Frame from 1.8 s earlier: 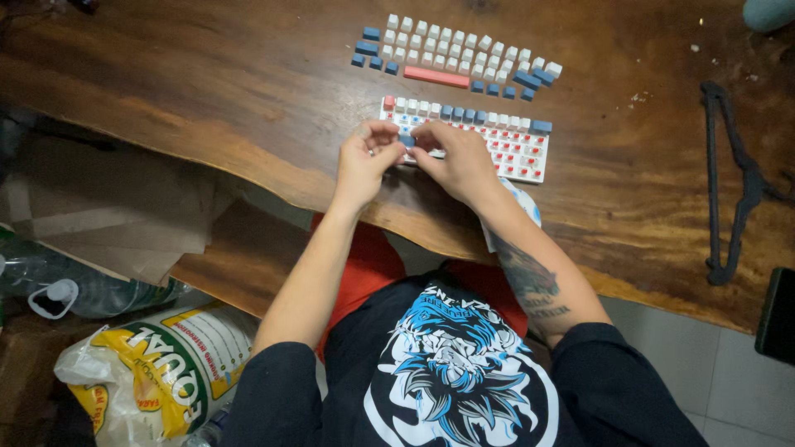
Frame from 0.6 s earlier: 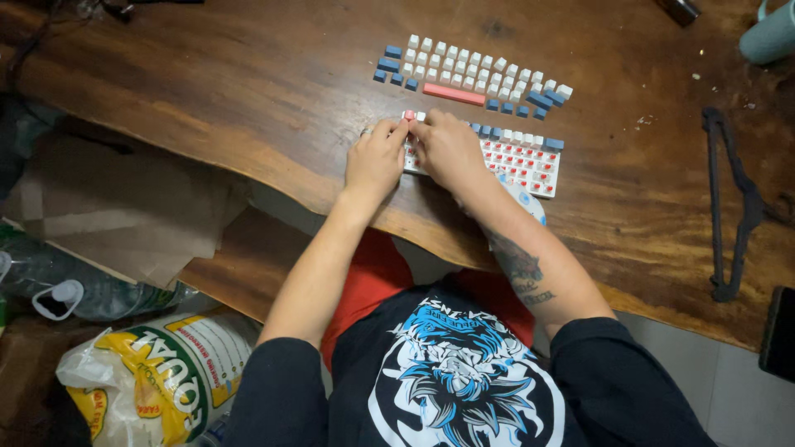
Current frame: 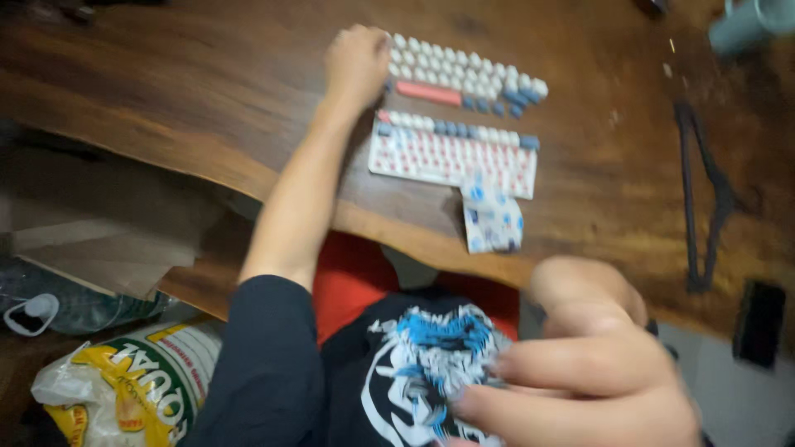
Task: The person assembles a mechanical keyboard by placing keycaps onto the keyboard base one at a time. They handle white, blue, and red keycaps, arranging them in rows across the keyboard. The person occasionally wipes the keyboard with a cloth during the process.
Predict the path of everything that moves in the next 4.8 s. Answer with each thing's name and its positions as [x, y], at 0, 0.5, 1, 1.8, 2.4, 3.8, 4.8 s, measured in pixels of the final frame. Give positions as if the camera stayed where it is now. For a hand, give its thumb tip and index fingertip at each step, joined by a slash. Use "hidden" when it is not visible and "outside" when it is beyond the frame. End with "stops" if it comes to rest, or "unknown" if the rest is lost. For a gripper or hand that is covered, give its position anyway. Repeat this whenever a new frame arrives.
white keycap: [399, 41] [399, 41] [408, 40] [422, 39] [463, 236] [468, 246] [471, 246]
white cloth with blue pattern: [492, 217] [492, 217] [492, 217] [492, 217] [488, 259] [479, 285] [490, 288]
left hand: [390, 52]/[389, 46] [387, 49]/[388, 41] [388, 44]/[394, 42] [412, 51]/[416, 45] [439, 229]/[447, 215] [444, 242]/[449, 234] [442, 240]/[447, 232]
right hand: [469, 386]/[467, 415] [402, 43]/[402, 27] [393, 50]/[399, 45] [417, 58]/[425, 49] [472, 263]/[487, 239] [464, 244]/[465, 234] [462, 243]/[464, 231]

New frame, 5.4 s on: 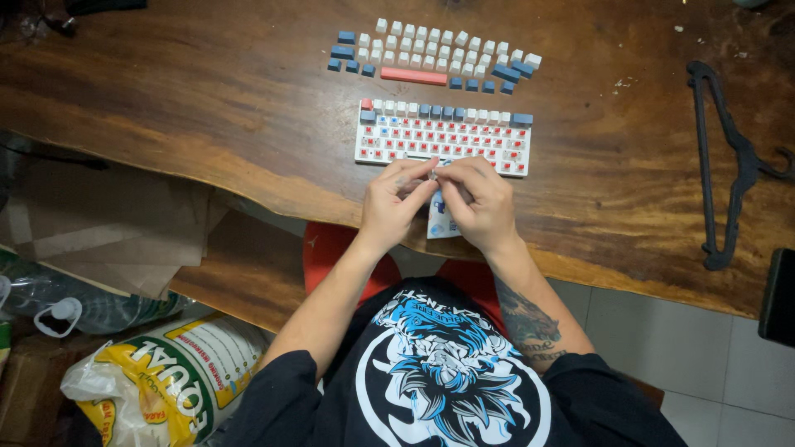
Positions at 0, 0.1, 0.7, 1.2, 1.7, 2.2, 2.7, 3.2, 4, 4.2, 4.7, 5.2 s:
white keycap: [432, 175] [433, 174] [411, 171] [389, 119] hidden hidden hidden hidden [393, 86] stops
white keycap: [381, 25] [381, 25] [381, 25] [381, 25] [381, 25] [381, 25] [381, 25] [381, 25] [381, 25] [381, 25] outside outside
white cloth with blue pattern: [441, 211] [443, 210] [471, 221] [492, 178] stops
left hand: [431, 187]/[435, 163] [428, 187]/[432, 165] [411, 175]/[412, 159] [387, 124]/[386, 111] [385, 120]/[385, 108] [385, 121]/[386, 114] [389, 132]/[395, 113] [394, 132]/[387, 108] [383, 13]/outside outside outside [396, 3]/outside
right hand: [447, 181]/[445, 171] [446, 180]/[443, 171] [458, 194]/[462, 188] [398, 122]/[398, 104] [401, 125]/[395, 110] [402, 128]/[394, 111] [409, 132]/[397, 118] [407, 123]/[396, 106] [426, 4]/outside outside outside outside

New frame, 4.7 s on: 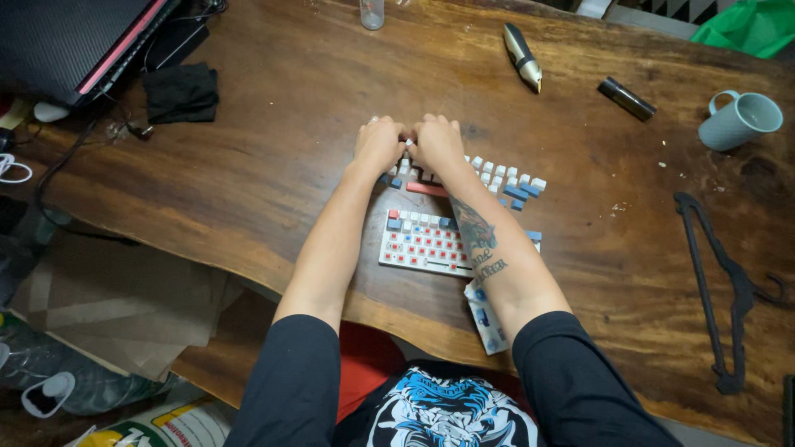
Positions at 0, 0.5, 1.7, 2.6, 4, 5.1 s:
white keycap: [409, 143] [420, 167] [447, 357] [449, 350] [448, 349] [446, 335]
white cloth with blue pattern: [487, 318] [487, 318] [468, 364] [450, 378] [459, 384] [457, 380]
left hand: [404, 143]/[407, 137] [412, 158]/[414, 137] [437, 331]/[440, 311] [441, 332]/[444, 315] stops
right hand: [409, 144]/[414, 139] [423, 158]/[425, 146] [464, 357]/[478, 340] [460, 342]/[463, 328] [461, 346]/[461, 336] [454, 343]/[455, 335]

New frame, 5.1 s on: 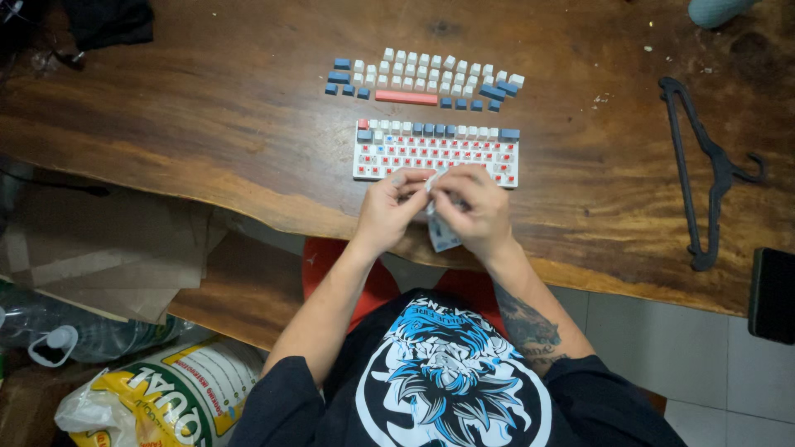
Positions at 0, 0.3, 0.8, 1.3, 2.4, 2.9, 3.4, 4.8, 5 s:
white keycap: [429, 186] [430, 182] [408, 184] [393, 133] hidden hidden [392, 142] stops
white keycap: [389, 53] [389, 53] [389, 53] [389, 53] [389, 53] [389, 53] [389, 53] [410, 167] [418, 177]
left hand: [426, 191]/[432, 175] [420, 187]/[428, 170] [410, 192]/[407, 179] [392, 140]/[387, 127] [391, 158]/[390, 137] [392, 143]/[385, 122] [383, 54]/[380, 49] [405, 172]/[411, 156] [416, 187]/[422, 169]
right hand: [437, 192]/[438, 181] [433, 192]/[438, 175] [435, 206]/[442, 195] [398, 131]/[398, 125] [406, 153]/[396, 140] [400, 136]/[394, 124] [400, 53]/[399, 42] [437, 201]/[444, 168] [437, 222]/[442, 198]

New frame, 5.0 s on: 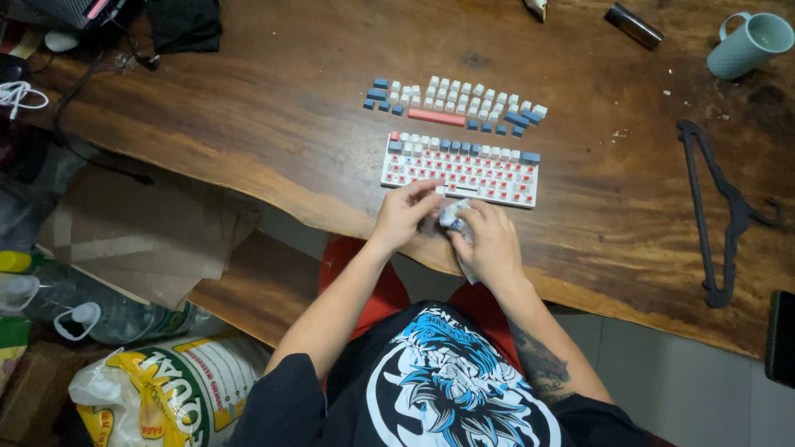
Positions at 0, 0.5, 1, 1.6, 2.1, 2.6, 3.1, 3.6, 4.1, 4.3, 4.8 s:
white keycap: [440, 190] [453, 200] [460, 201] [460, 204] [461, 208] [461, 203] [462, 205] [459, 216] stops
white cloth with blue pattern: [456, 226] [461, 234] [469, 232] [470, 235] [471, 241] [474, 243] [477, 245] [477, 250] [478, 247] [477, 247] [472, 252]
left hand: [437, 200]/[443, 183] [453, 206]/[458, 191] [454, 206]/[458, 194] [452, 205]/[461, 192] [452, 214]/[462, 196] [452, 212]/[459, 195] [455, 211]/[458, 197] [457, 224]/[464, 208] [457, 222]/[461, 208] [456, 225]/[461, 210] [453, 221]/[454, 206]
right hand: [455, 234]/[462, 211] [465, 224]/[468, 194] [474, 218]/[474, 200] [469, 225]/[467, 207] [472, 217]/[472, 201] [470, 217]/[471, 204] [468, 224]/[470, 204] [472, 232]/[472, 215] [471, 227]/[474, 214] [470, 224]/[472, 213] [469, 230]/[468, 219]

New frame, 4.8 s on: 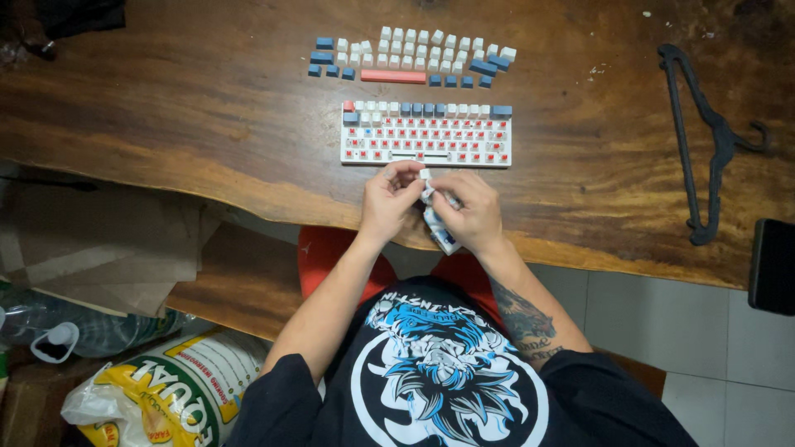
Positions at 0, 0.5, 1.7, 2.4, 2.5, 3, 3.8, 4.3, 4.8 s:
white keycap: [425, 175] [421, 183] hidden hidden hidden [391, 101] stops
white keycap: [386, 32] [386, 32] [386, 32] [386, 32] [386, 32] [386, 32] [383, 4] outside outside
white cloth with blue pattern: [439, 220] [460, 231] [464, 187] stops
left hand: [422, 184]/[422, 167] [422, 187]/[420, 174] [388, 124]/[390, 108] [387, 118]/[386, 93] [390, 114]/[386, 90] [367, 17]/[365, 15] outside [381, 0]/outside outside
right hand: [438, 193]/[435, 181] [444, 200]/[441, 191] [405, 130]/[394, 117] [404, 114]/[395, 99] [406, 99]/[402, 82] [406, 18]/[404, 6] outside outside outside

